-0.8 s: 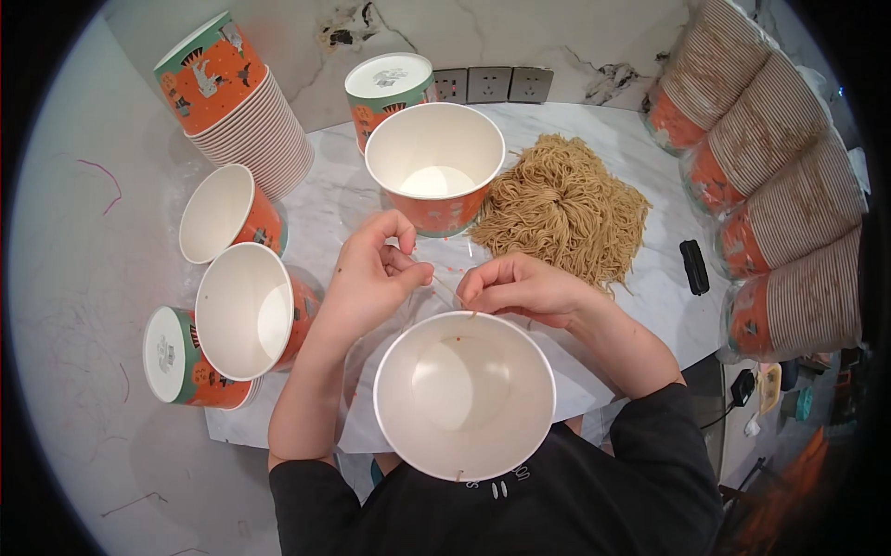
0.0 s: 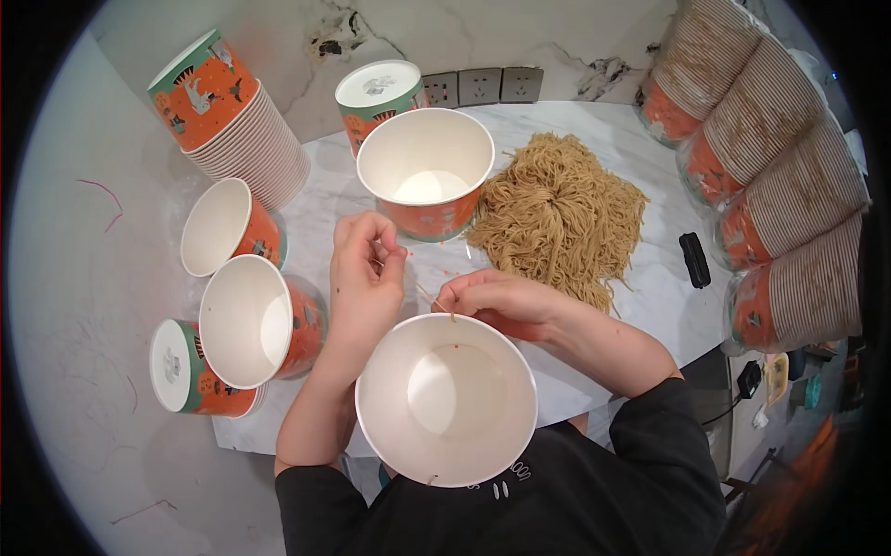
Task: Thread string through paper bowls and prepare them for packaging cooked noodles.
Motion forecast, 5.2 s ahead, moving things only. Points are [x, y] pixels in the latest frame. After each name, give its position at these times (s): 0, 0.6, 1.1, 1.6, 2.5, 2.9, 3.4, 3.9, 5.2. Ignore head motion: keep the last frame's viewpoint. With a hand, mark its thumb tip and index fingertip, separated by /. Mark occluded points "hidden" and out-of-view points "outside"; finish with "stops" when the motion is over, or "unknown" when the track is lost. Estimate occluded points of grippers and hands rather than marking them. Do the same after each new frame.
orange paper bowl with string handle: [445, 399] [414, 413] [438, 278] [447, 174] [520, 18] [397, 53] [379, 107] [376, 106] [382, 122]
orange paper bowl: [425, 171] [437, 165] [628, 64] [626, 126] [636, 120] stops
short stack of upside-down orange bowls: [379, 100] [379, 100] [379, 100] [379, 100] [379, 100] [379, 100] [379, 100] [379, 100] [401, 173]
tan string handle: [423, 293] hidden hidden [443, 190] hidden hidden hidden hidden hidden
left hand: [400, 254]/[390, 246] [421, 341]/[414, 321] [337, 244]/[330, 219] [359, 219]/[352, 185] [232, 234]/[188, 205] [209, 247]/[168, 219] [225, 241]/[182, 214] [376, 224]/[330, 189] [422, 180]/[332, 170]
right hand: [449, 311]/[446, 318] [498, 163]/[503, 157] [678, 107]/[675, 100] [609, 114]/[599, 108] [519, 53]/[578, 10] [400, 67]/[433, 24] [379, 125]/[394, 89] [378, 122]/[399, 82] [430, 154]/[437, 153]

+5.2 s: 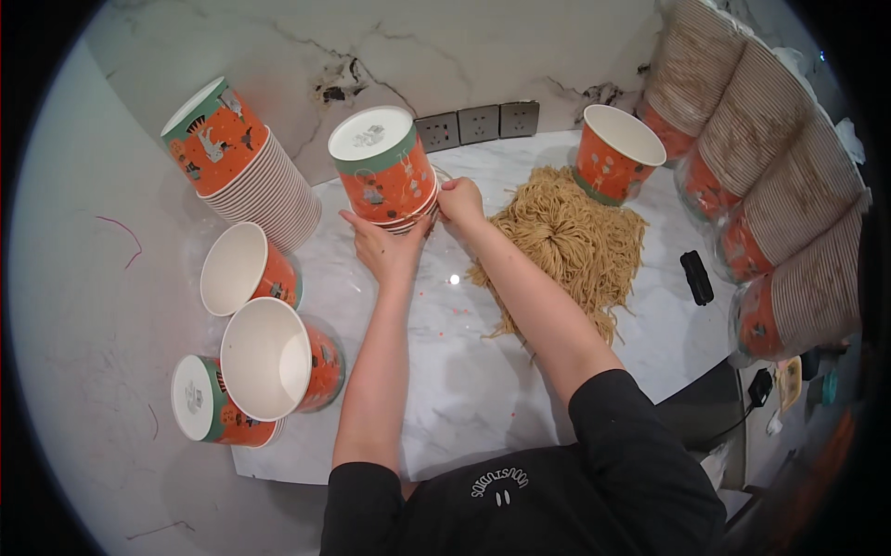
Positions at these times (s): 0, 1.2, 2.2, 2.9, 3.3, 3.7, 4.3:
orange paper bowl with string handle: [383, 167] [370, 166] [361, 167] [375, 165] [372, 163] [370, 161] [366, 158]
orange paper bowl: [617, 154] [606, 153] [437, 385] stops
short stack of upside-down orange bowls: [402, 220] [382, 226] [378, 230] [370, 221] stops
left hand: [424, 221]/[338, 214] [400, 224]/[331, 215] [352, 219]/[316, 215] [405, 224]/[331, 207] [404, 227]/[335, 203] stops
right hand: [432, 194]/[438, 191] [597, 145]/[615, 124] [475, 288]/[453, 275] [422, 188]/[431, 196] [417, 201]/[424, 206] [385, 160]/[406, 114] [351, 182]/[388, 107]

